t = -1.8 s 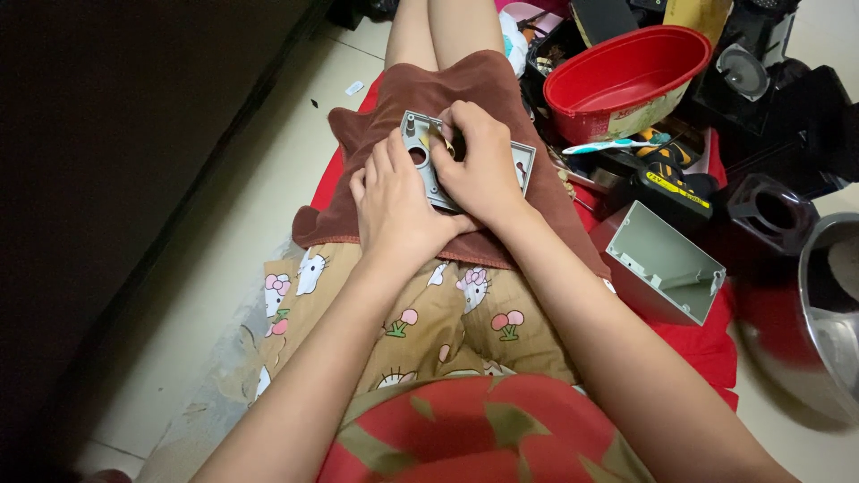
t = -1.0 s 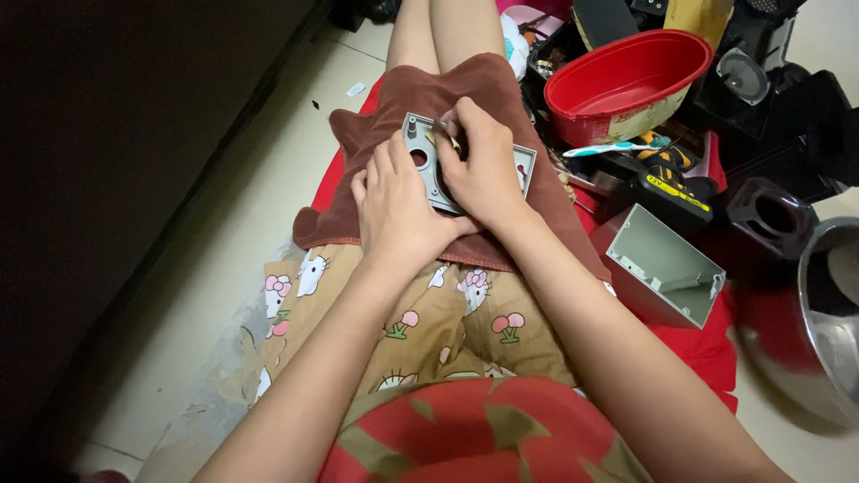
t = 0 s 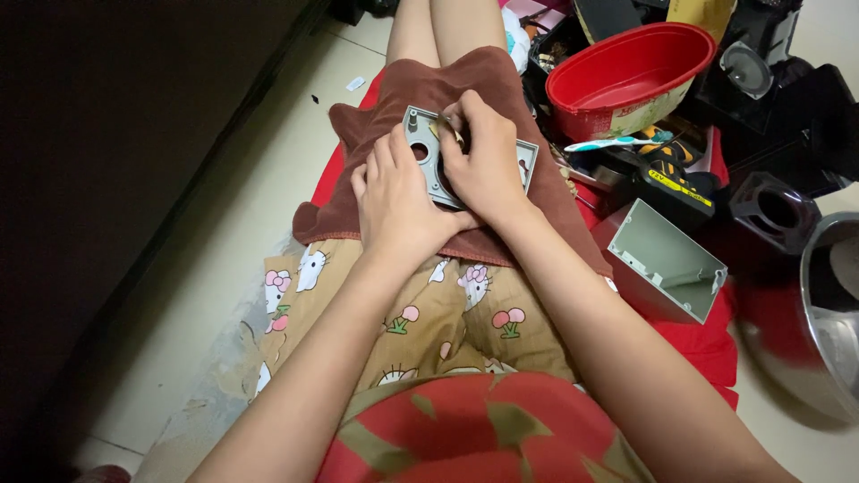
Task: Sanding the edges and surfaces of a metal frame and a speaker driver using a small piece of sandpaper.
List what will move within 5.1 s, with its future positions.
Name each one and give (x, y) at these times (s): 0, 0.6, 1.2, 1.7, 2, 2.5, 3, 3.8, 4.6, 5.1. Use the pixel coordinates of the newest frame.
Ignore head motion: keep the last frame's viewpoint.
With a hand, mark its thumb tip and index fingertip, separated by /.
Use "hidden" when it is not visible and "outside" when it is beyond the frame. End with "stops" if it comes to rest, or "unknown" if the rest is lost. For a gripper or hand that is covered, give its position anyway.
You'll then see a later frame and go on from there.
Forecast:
small piece of sandpaper: (447, 127) (433, 128) (434, 128) (434, 127) (434, 127) (435, 127) (451, 125) (455, 124) (488, 125) (481, 127)
right hand: (446, 126)/(458, 133) (433, 132)/(445, 132) (433, 134)/(446, 133) (433, 135)/(446, 132) (433, 134)/(446, 133) (434, 134)/(447, 133) (450, 128)/(460, 130) (453, 135)/(468, 132) (482, 137)/(490, 136) (481, 142)/(492, 149)

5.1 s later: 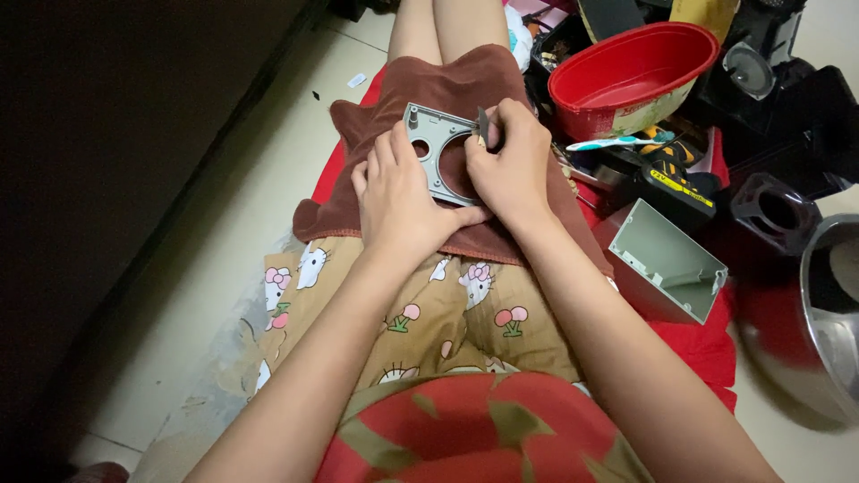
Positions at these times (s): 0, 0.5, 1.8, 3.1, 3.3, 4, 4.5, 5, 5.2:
small piece of sandpaper: (482, 126) (481, 126) (471, 129) (468, 134) (457, 139) (464, 138) (606, 102) (509, 168) (523, 168)
left hand: (481, 222)/(407, 127) (481, 223)/(406, 127) (480, 222)/(406, 128) (480, 222)/(406, 127) (477, 222)/(407, 126) (476, 224)/(406, 128) (488, 201)/(427, 118) (480, 216)/(467, 164) (480, 199)/(467, 179)
right hand: (481, 141)/(493, 148) (480, 142)/(492, 149) (473, 145)/(485, 152) (471, 150)/(485, 157) (465, 152)/(475, 158) (468, 155)/(478, 157) (597, 100)/(611, 111) (515, 164)/(523, 193) (542, 155)/(548, 200)

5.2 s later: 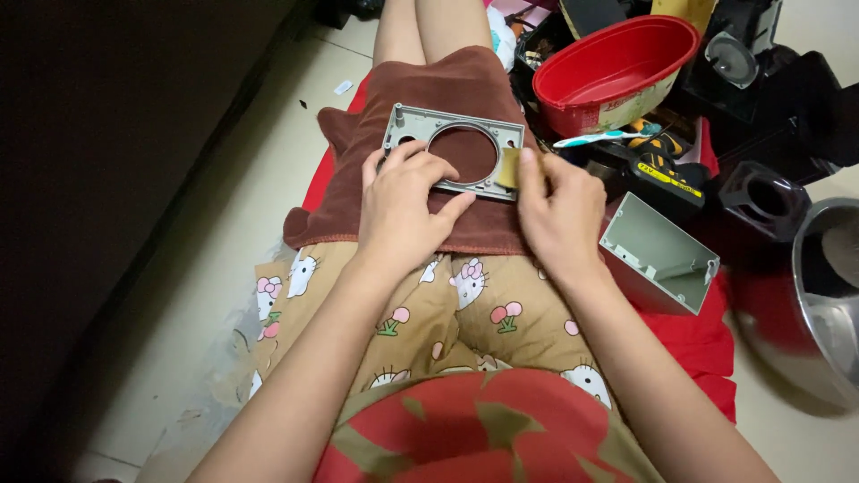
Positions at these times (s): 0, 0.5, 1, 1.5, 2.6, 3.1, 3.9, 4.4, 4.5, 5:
small piece of sandpaper: (510, 168) (515, 167) (501, 170) (495, 174) (491, 176) (488, 178) (496, 172) (491, 175) (492, 175) (498, 168)
left hand: (469, 200)/(456, 181) (462, 181)/(455, 183) (460, 180)/(453, 183) (456, 184)/(450, 187) (454, 185)/(449, 190) (451, 186)/(446, 191) (467, 193)/(448, 192) (464, 199)/(448, 191) (466, 198)/(449, 192) (489, 222)/(446, 200)
right hand: (528, 154)/(536, 199) (532, 153)/(531, 207) (513, 158)/(519, 201) (509, 164)/(513, 205) (505, 164)/(509, 207) (500, 168)/(505, 209) (511, 163)/(515, 207) (506, 165)/(512, 206) (507, 165)/(513, 207) (513, 162)/(512, 203)

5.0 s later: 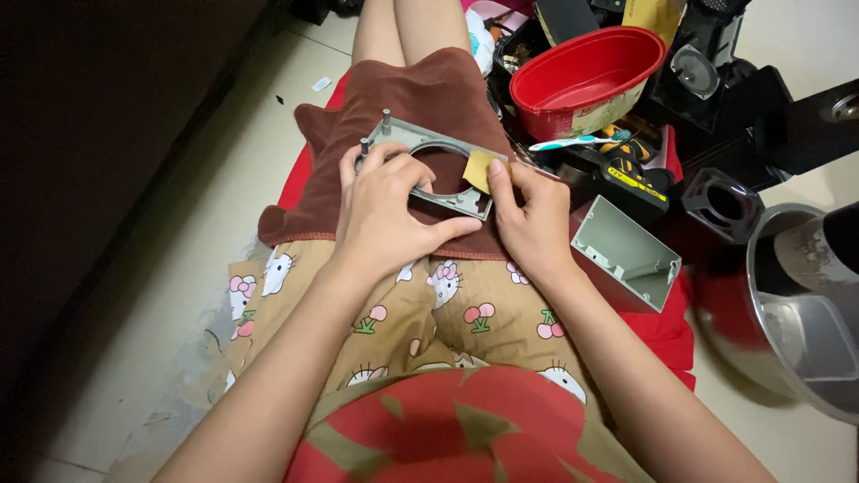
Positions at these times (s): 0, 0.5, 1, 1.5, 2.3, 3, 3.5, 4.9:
gray rectangular speaker frame: (432, 168) (430, 185) (428, 185) (416, 172) stops
left hand: (471, 222)/(429, 200) (479, 226)/(418, 218) (492, 229)/(424, 215) (472, 222)/(416, 217) stops
right hand: (496, 163)/(494, 204) (508, 161)/(504, 203) (510, 162)/(505, 207) (483, 177)/(500, 223) (492, 172)/(502, 218) stops

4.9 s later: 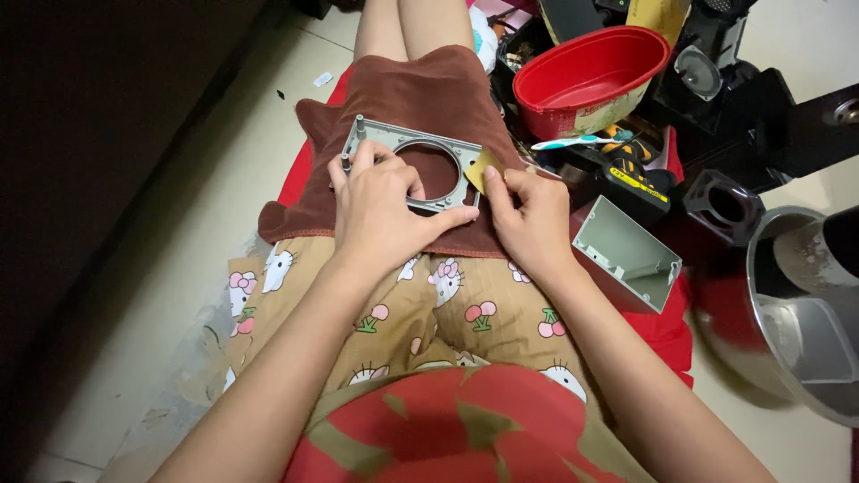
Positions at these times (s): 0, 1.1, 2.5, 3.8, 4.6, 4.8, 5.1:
gray rectangular speaker frame: (415, 166) (414, 166) (423, 190) stops
small piece of sandpaper: (483, 169) (476, 178) (482, 178) (388, 132) (455, 40) (407, 82) (453, 170)
left hand: (468, 213)/(416, 213) (467, 219)/(422, 211) (466, 201)/(422, 226) (431, 205)/(420, 221) (437, 196)/(420, 219) stops
right hand: (493, 170)/(500, 213) (485, 178)/(506, 226) (489, 174)/(505, 215) (395, 138)/(411, 156) (493, 27)/(489, 10) (425, 96)/(418, 94) (474, 180)/(492, 187)

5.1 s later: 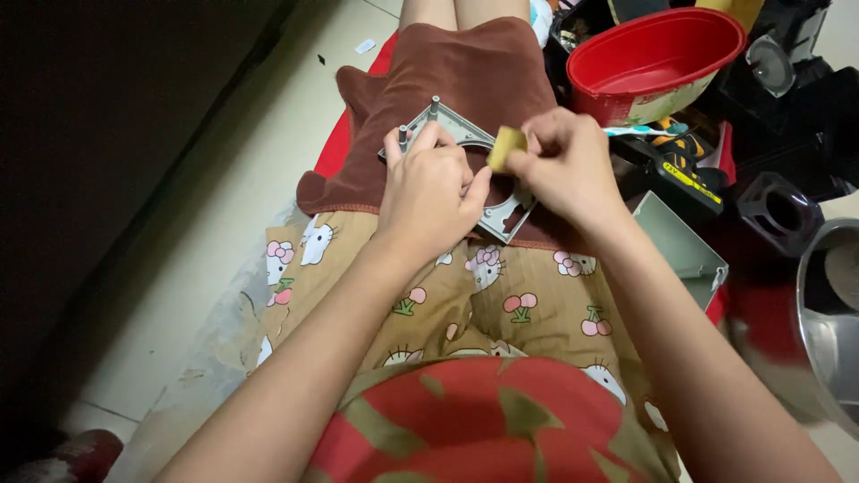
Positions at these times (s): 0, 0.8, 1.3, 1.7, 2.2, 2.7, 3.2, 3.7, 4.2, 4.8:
gray rectangular speaker frame: (464, 173) (440, 96) (428, 107) (433, 133) (506, 17) (543, 77) (501, 99) (487, 102) (503, 107) (502, 105)
small piece of sandpaper: (506, 149) (640, 91) (397, 141) (607, 146) (711, 297) (690, 314) stops
gray open box casing: (682, 252) (682, 252) (682, 252) (682, 252) (682, 252) (682, 252) (636, 228) (620, 208) (614, 227) (614, 227)
white and teal toothbrush: (631, 130) (631, 130) (631, 130) (631, 130) (631, 130) (631, 130) (631, 130) (631, 130) (631, 130) (629, 106)
left hand: (484, 176)/(460, 202) (339, 79)/(404, 147) (365, 118)/(417, 135) (387, 122)/(414, 155) (479, 58)/(481, 49) (524, 87)/(523, 79) (457, 93)/(466, 99) (436, 90)/(444, 106) (451, 102)/(457, 121) (458, 110)/(457, 129)
right hand: (520, 163)/(539, 171) (645, 106)/(631, 107) (403, 165)/(436, 180) (603, 165)/(626, 175) (707, 307)/(713, 309) (714, 265)/(708, 282) (652, 269)/(657, 265) (616, 221)/(635, 209) (626, 155)/(639, 145) (630, 133)/(631, 127)

